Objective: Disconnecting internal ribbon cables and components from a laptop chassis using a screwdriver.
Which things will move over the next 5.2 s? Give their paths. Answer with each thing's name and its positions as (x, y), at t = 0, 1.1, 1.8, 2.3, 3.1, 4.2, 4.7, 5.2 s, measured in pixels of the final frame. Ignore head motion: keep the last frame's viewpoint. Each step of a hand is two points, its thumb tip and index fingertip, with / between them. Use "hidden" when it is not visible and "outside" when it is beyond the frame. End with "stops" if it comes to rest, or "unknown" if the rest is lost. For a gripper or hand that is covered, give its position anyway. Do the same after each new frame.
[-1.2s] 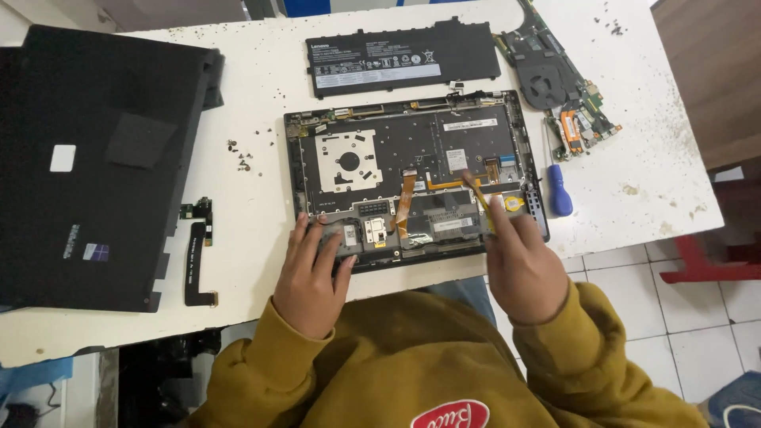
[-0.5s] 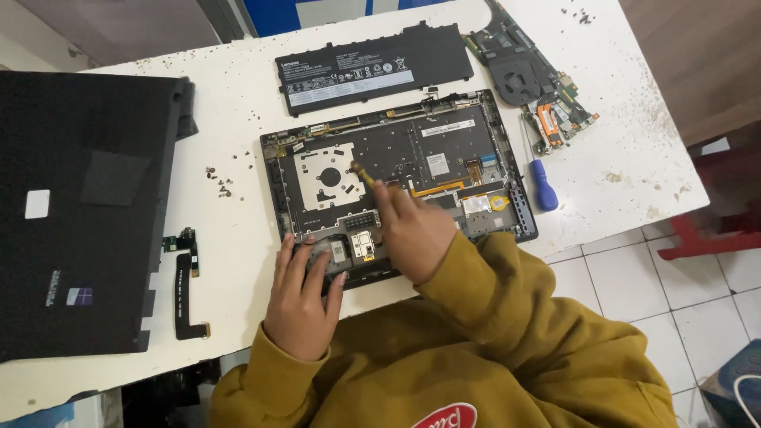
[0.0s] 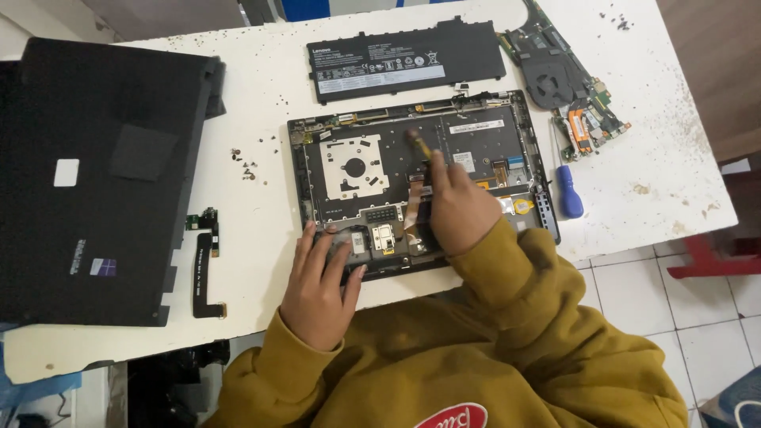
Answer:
small yellow-handled brush: (428, 153) (388, 167) (390, 156) (362, 153) (439, 134) (478, 130) (448, 170) (452, 178)
left hand: (362, 267)/(349, 244) (364, 269)/(349, 248) (364, 269)/(352, 246) (363, 268)/(352, 247) (366, 271)/(351, 249) (365, 269)/(351, 247) (364, 269)/(351, 248) (341, 269)/(332, 248)
right hand: (447, 191)/(439, 153) (409, 211)/(395, 163) (421, 198)/(401, 152) (394, 200)/(368, 156) (455, 178)/(449, 139) (500, 176)/(485, 133) (474, 200)/(438, 160) (473, 212)/(461, 179)

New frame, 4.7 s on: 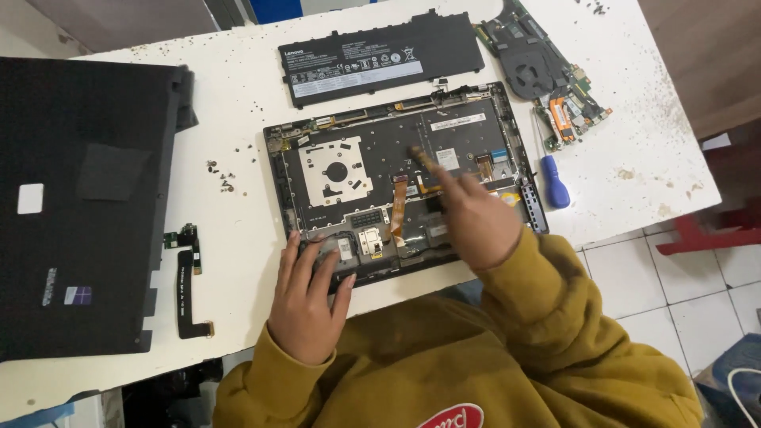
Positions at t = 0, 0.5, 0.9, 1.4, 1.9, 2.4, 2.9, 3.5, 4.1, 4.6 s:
small yellow-handled brush: (430, 168) (435, 175) (376, 199) (358, 232) (347, 251) (367, 240) (392, 237) (395, 240) (380, 261) (381, 271)
left hand: (351, 275)/(336, 255) (327, 276)/(317, 256) (310, 276)/(297, 255) (295, 274)/(291, 251) (295, 275)/(292, 254) (297, 274)/(295, 255) (301, 273)/(297, 256) (300, 275)/(298, 257) (299, 274)/(299, 258) (293, 275)/(296, 257)
right hand: (459, 196)/(420, 158) (458, 209)/(444, 176) (397, 224)/(385, 201) (392, 257)/(370, 232) (380, 265)/(359, 250) (402, 265)/(379, 245) (425, 257)/(405, 241) (429, 264)/(409, 246) (416, 277)/(395, 262) (426, 284)/(395, 267)

